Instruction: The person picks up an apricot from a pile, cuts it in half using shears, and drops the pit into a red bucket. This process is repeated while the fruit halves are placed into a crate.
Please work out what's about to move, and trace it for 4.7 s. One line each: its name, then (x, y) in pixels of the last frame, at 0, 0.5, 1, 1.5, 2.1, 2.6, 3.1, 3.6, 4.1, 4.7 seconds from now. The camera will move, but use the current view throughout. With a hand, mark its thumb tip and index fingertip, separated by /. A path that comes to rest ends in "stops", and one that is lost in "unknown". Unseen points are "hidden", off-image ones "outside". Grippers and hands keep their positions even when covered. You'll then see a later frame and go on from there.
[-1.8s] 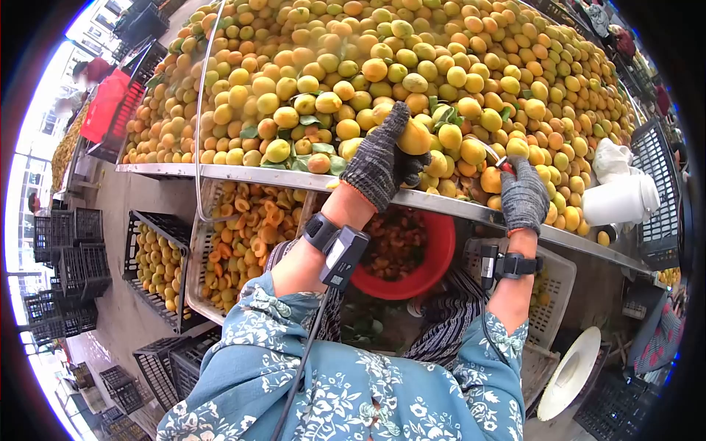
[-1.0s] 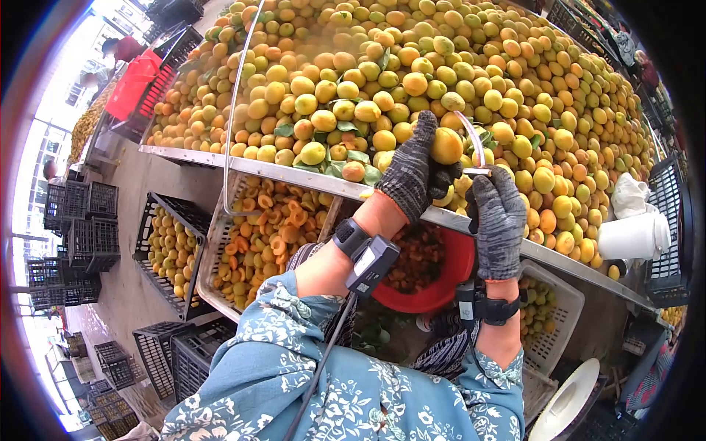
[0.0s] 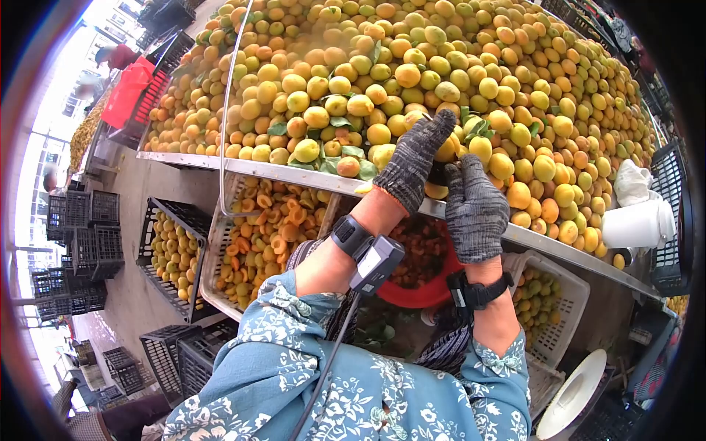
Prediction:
curved knife with red handle: (456, 158) (451, 155) (458, 161) (459, 158) (487, 174) (536, 173) (542, 189) (542, 189) (542, 189) hidden
orange-yellow apricot: (445, 146) (443, 149) (450, 149) (448, 149) (452, 146) (450, 148) (470, 171) (487, 163) (470, 161) (452, 150)
left hand: (437, 117)/(448, 121) (446, 133)/(448, 133) (447, 132)/(452, 133) (451, 134)/(450, 142) (450, 134)/(446, 136) (441, 118)/(450, 142) (465, 140)/(475, 144) (487, 192)/(494, 174) (484, 190)/(485, 138) (467, 162)/(461, 145)
right hand: (453, 170)/(462, 163) (452, 166)/(453, 159) (459, 173)/(467, 166) (455, 168)/(462, 162) (485, 179)/(488, 176) (532, 173)/(542, 158) (481, 168)/(476, 146) (490, 162)/(484, 148) (554, 164)/(532, 158) (537, 151)/(521, 142)

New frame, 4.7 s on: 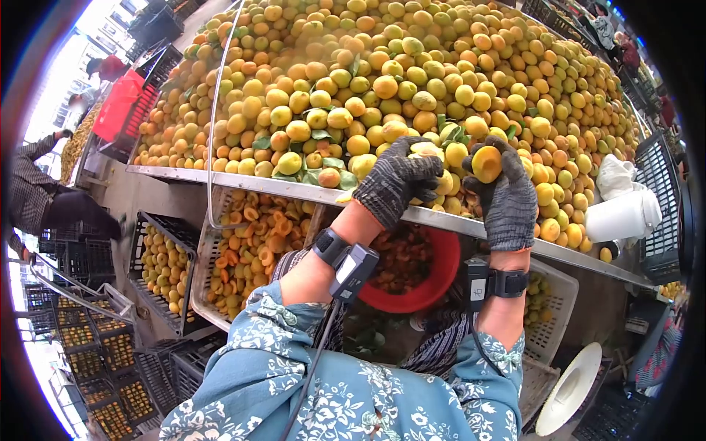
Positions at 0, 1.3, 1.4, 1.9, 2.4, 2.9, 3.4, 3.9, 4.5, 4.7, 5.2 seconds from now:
curved knife with red handle: hidden hidden hidden (449, 165) (525, 186) (560, 215) (558, 212) (542, 197) (529, 188) (521, 181) (521, 181)
orange-yellow apricot: (426, 155) (248, 169) (235, 163) (393, 144) (441, 188) (465, 228) (467, 228) (460, 224) (457, 224) (453, 223) (457, 230)
left hand: (439, 166)/(435, 150) (265, 176)/(259, 146) (260, 176)/(249, 142) (405, 161)/(400, 122) (453, 219)/(453, 176) (473, 260)/(480, 213) (479, 264)/(477, 211) (475, 246)/(470, 209) (465, 237)/(466, 209) (470, 237)/(462, 206) (462, 236)/(461, 210)
right hand: (508, 150)/(492, 143) (511, 156)/(516, 153) (503, 153)/(502, 151) (461, 164)/(444, 164) (521, 180)/(507, 184) (564, 193)/(544, 196) (545, 189)/(533, 194) (518, 180)/(512, 181) (503, 172)/(497, 188) (505, 171)/(498, 187) (498, 167)/(491, 180)

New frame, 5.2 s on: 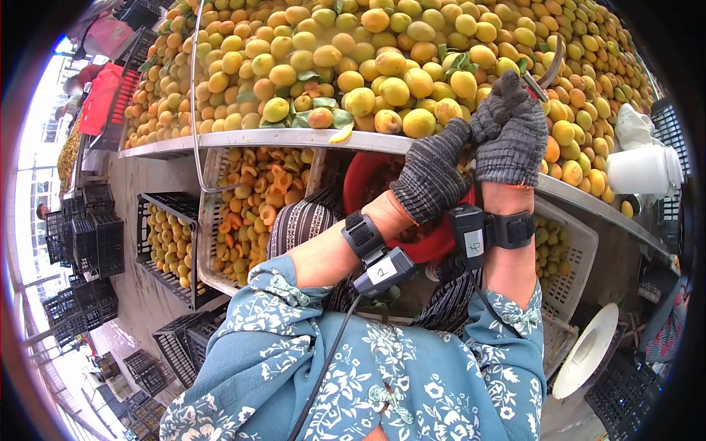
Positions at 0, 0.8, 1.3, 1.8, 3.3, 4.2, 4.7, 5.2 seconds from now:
curved knife with red handle: (534, 88) (539, 98) (537, 100) (558, 97) (547, 79) (546, 97) (489, 83) (449, 94)
orange-yellow apricot: (466, 159) hidden hidden (476, 140) (464, 140) (462, 136) (443, 110) (413, 108)
left hand: (472, 166)/(468, 136) (478, 161)/(476, 133) (478, 158)/(482, 135) (496, 179)/(491, 124) (491, 182)/(500, 128) (483, 162)/(481, 127) (443, 83)/(458, 101) (410, 84)/(416, 82)
right hand: (504, 78)/(498, 95) (517, 90)/(511, 100) (504, 88)/(500, 95) (541, 83)/(533, 103) (522, 72)/(509, 77) (534, 80)/(518, 92) (464, 90)/(464, 80) (422, 117)/(428, 98)

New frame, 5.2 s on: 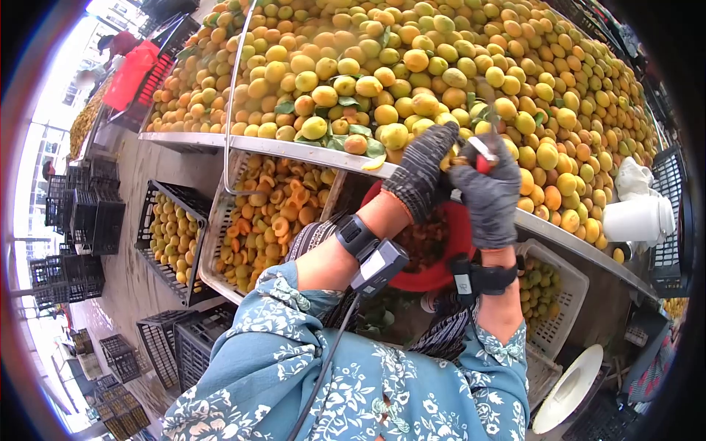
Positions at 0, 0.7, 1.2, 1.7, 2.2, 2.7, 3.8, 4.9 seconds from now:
curved knife with red handle: (483, 152) (539, 149) (543, 152) (485, 146) (473, 139) (472, 136) (465, 136) (476, 133)
yellow-green apricot: (394, 136) (394, 136) (406, 113) (454, 103) (454, 108) (454, 114) stops
left hand: (452, 138)/(455, 134) (349, 148)/(339, 130) (412, 136)/(408, 105) (458, 106)/(459, 91) (451, 103)/(461, 92) (461, 110)/(464, 107) (441, 110)/(451, 108) (461, 108)/(465, 101)
right hand: (458, 168)/(465, 153) (515, 148)/(518, 143) (518, 148)/(520, 144) (493, 147)/(479, 151) (472, 144)/(468, 141) (467, 143)/(466, 136) (455, 143)/(452, 135) (469, 142)/(465, 135)

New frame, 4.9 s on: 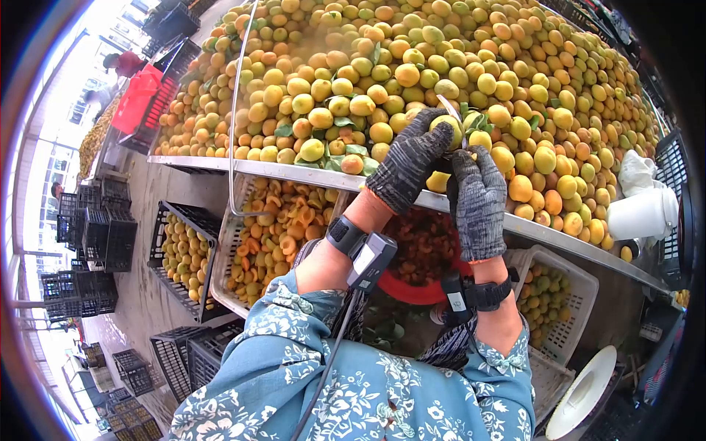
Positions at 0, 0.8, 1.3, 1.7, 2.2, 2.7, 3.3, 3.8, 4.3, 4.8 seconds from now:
curved knife with red handle: (464, 146) (458, 154) (461, 157) (456, 158) (466, 156) (459, 155) (457, 157) (451, 160) (465, 155) (458, 153)
left hand: (446, 123)/(452, 114) (449, 137)/(450, 126) (451, 141)/(450, 131) (437, 131)/(442, 128) (452, 134)/(458, 129) (445, 130)/(447, 123) (438, 146)/(445, 132) (427, 128)/(438, 117) (443, 127)/(454, 130) (437, 145)/(446, 136)
right hand: (457, 156)/(454, 148) (451, 165)/(448, 156) (453, 170)/(448, 161) (450, 174)/(443, 167) (457, 167)/(458, 160) (455, 166)/(451, 165) (449, 165)/(446, 154) (447, 167)/(440, 162) (455, 164)/(452, 155) (448, 169)/(459, 152)

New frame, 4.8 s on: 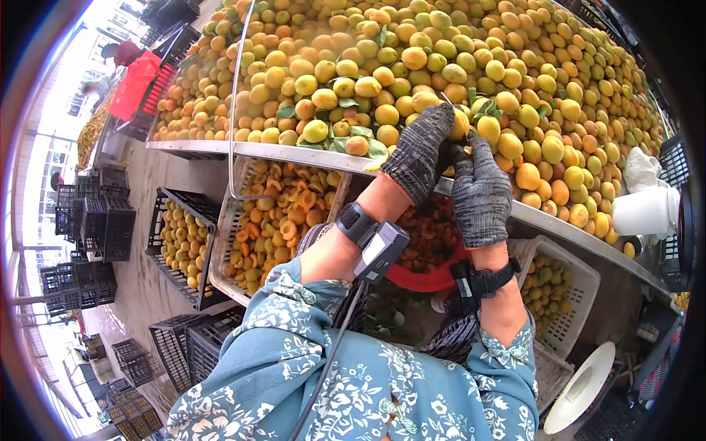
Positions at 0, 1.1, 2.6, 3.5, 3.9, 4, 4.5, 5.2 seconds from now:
curved knife with red handle: (468, 137) (465, 139) (468, 156) (502, 136) (540, 137) (540, 135) (519, 132) (605, 150)
yellow-green apricot: (456, 123) (453, 126) (460, 141) (474, 154) (513, 138) (512, 139) (490, 150) (505, 175)
left hand: (447, 127)/(455, 119) (446, 123)/(457, 115) (456, 156)/(463, 131) (487, 159)/(492, 137) (478, 150)/(490, 130) (482, 145)/(492, 122) (499, 172)/(498, 133) (512, 204)/(515, 157)
right hand: (458, 152)/(469, 135) (458, 150)/(464, 139) (458, 188)/(456, 164) (488, 138)/(487, 128) (525, 131)/(513, 127) (526, 128)/(512, 126) (505, 131)/(500, 125) (596, 135)/(584, 136)

